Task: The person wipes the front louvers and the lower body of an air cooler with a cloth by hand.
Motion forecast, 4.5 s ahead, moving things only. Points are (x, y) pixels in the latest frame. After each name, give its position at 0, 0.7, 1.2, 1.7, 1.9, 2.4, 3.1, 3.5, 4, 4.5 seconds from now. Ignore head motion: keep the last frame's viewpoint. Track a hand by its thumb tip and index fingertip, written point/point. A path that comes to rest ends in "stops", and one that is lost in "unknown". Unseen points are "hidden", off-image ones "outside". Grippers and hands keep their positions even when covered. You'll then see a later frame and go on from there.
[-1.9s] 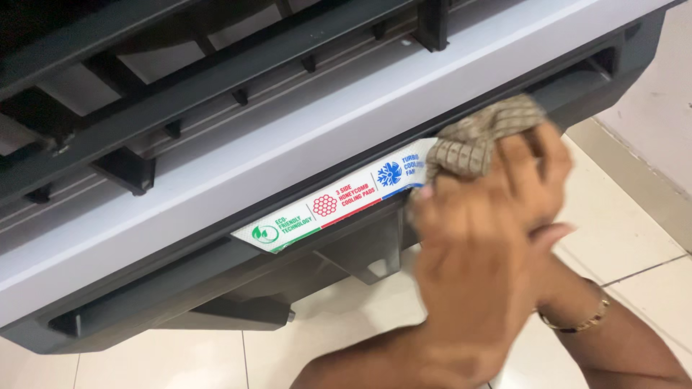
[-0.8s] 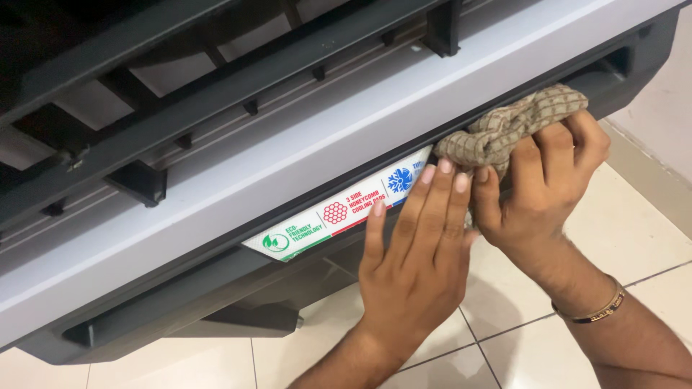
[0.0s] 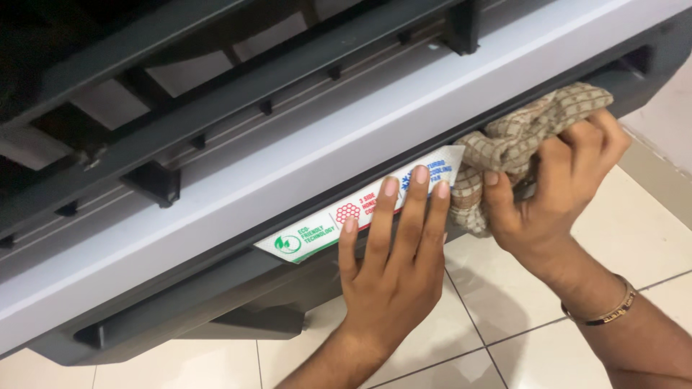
beige checked cloth: (519, 140) (532, 142) (537, 145) (384, 204) (471, 171) (464, 162) (458, 166) (455, 166) (338, 221) (298, 243)
clear plastic film: hidden hidden hidden hidden hidden hidden (249, 277) (228, 283) (163, 306) (92, 334)
left hand: (426, 225)/(434, 180) (439, 229)/(428, 183) (373, 249)/(352, 211) (323, 265)/(311, 231) (305, 267)/(296, 233) (265, 283)/(253, 255) (258, 271)/(231, 318) (199, 310)/(186, 293) (107, 321)/(125, 324) (30, 349)/(73, 356)
right hand: (487, 165)/(530, 141) (496, 167)/(532, 137) (494, 170)/(520, 162) (372, 213)/(382, 221) (462, 189)/(456, 179) (459, 185)/(464, 185) (454, 190)/(457, 180) (448, 192)/(452, 174) (338, 236)/(337, 240) (303, 252)/(299, 257)

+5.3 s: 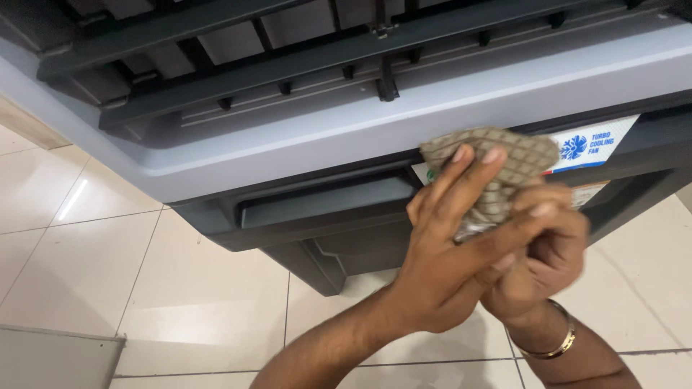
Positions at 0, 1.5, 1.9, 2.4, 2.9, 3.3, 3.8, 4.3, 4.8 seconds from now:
beige checked cloth: (492, 168) (541, 198) (530, 198) (465, 172) (422, 191) (395, 195) (420, 158) (411, 193) (243, 221)
clear plastic film: (471, 229) (449, 287) hidden hidden hidden hidden hidden hidden hidden
left hand: (510, 247)/(534, 217) (406, 367)/(477, 282) (484, 256)/(460, 174) (421, 198)/(415, 187) (419, 231)/(412, 214) (431, 228)/(419, 210) (423, 191)/(438, 159) (379, 203)/(359, 200) (256, 230)/(223, 206)
right hand: (510, 240)/(522, 212) (596, 177)/(623, 153) (585, 189)/(616, 161) (438, 201)/(469, 160) (429, 207)/(437, 190) (435, 209)/(443, 199) (436, 157)/(472, 155) (423, 207)/(443, 191) (268, 230)/(260, 201)

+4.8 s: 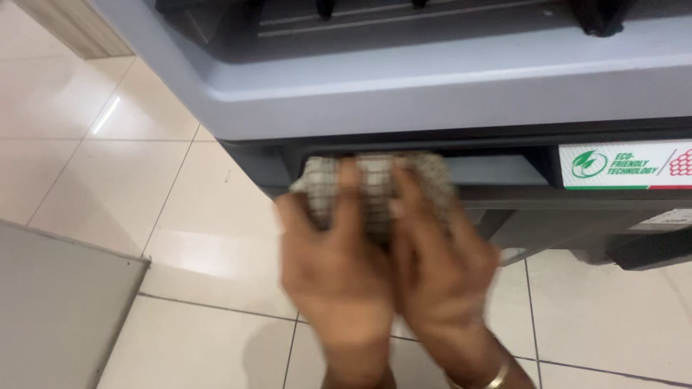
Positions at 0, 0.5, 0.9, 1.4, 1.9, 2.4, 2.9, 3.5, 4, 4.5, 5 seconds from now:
beige checked cloth: (373, 189) (321, 193) (430, 184) (304, 200) (192, 169) (267, 214) (529, 220) outside outside outside outside
left hand: (384, 204)/(351, 165) (305, 226)/(286, 177) (448, 206)/(433, 159) (284, 235)/(274, 185) (223, 185)/(205, 154) (292, 219)/(258, 196) (547, 234)/(549, 201) outside outside outside outside
right hand: (402, 207)/(405, 167) (336, 210)/(351, 172) (449, 201)/(469, 157) (309, 208)/(321, 158) (230, 208)/(238, 192) (288, 242)/(277, 193) (569, 223)/(561, 190) outside outside outside outside

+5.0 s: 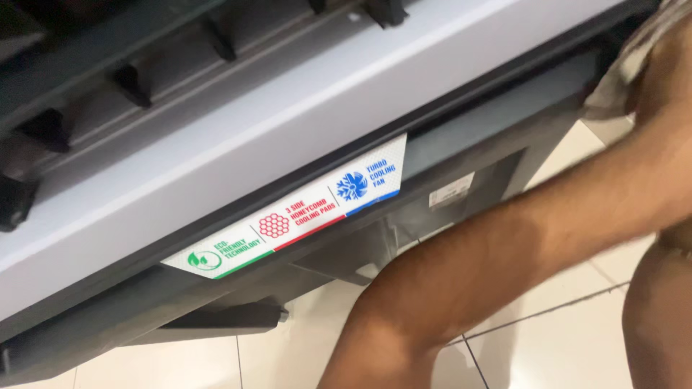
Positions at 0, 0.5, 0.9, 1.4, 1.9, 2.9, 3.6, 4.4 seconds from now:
beige checked cloth: (633, 65) (505, 158) (311, 289) (125, 367) (140, 373) (76, 384) (74, 370) (173, 348)
left hand: (637, 152)/(643, 118) (481, 216)/(505, 166) (307, 313)/(302, 283) outside outside outside outside outside/(126, 373)
right hand: (634, 121)/(656, 92) (534, 149)/(582, 106) (348, 262)/(335, 260) (202, 337)/(167, 342) (169, 351)/(118, 359) (148, 366)/(114, 373) (126, 365)/(67, 374) (221, 335)/(207, 340)

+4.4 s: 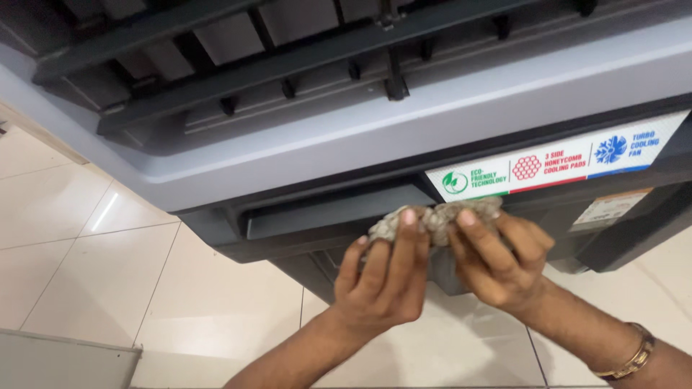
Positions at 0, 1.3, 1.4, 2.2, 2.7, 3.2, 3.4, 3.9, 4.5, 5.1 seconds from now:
beige checked cloth: (435, 220) (439, 244) (441, 245) (456, 255) (332, 266) (269, 271) (282, 275) (304, 291) (304, 275) (362, 276)
left hand: (419, 237)/(416, 221) (416, 255)/(425, 238) (427, 255)/(427, 237) (421, 269)/(437, 236) (303, 265)/(306, 250) (242, 267)/(237, 249) (260, 279)/(247, 250) (279, 290)/(277, 276) (285, 281)/(282, 280) (349, 285)/(351, 285)
right hand: (453, 230)/(450, 227) (460, 247)/(450, 240) (461, 246)/(454, 241) (480, 246)/(480, 230) (354, 258)/(346, 248) (284, 267)/(273, 252) (304, 272)/(287, 261) (328, 291)/(303, 284) (319, 271)/(314, 257) (380, 278)/(373, 264)

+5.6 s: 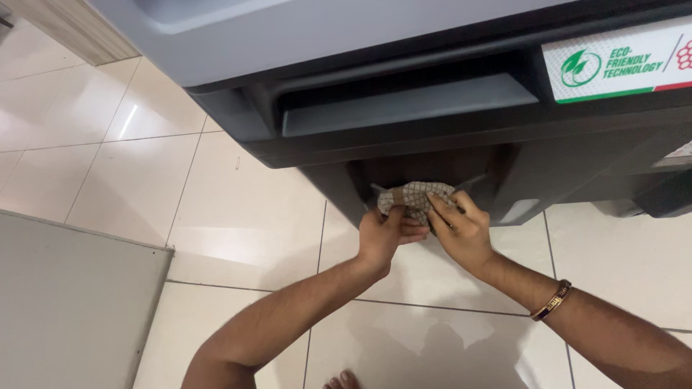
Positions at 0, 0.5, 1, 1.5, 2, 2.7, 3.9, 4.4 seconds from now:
beige checked cloth: (413, 200) (408, 197) (411, 182) (408, 178) (386, 198) (416, 188) (472, 198) (419, 206)
left hand: (400, 202)/(414, 212) (393, 201)/(401, 202) (396, 189)/(406, 190) (395, 194)/(403, 185) (379, 210)/(388, 203) (407, 198)/(409, 196) (482, 207)/(474, 202) (429, 208)/(427, 203)
right hand: (432, 209)/(431, 193) (426, 205)/(426, 187) (432, 197)/(432, 176) (433, 187)/(436, 170) (400, 211)/(395, 195) (440, 201)/(430, 188) (512, 208)/(503, 196) (443, 211)/(442, 201)

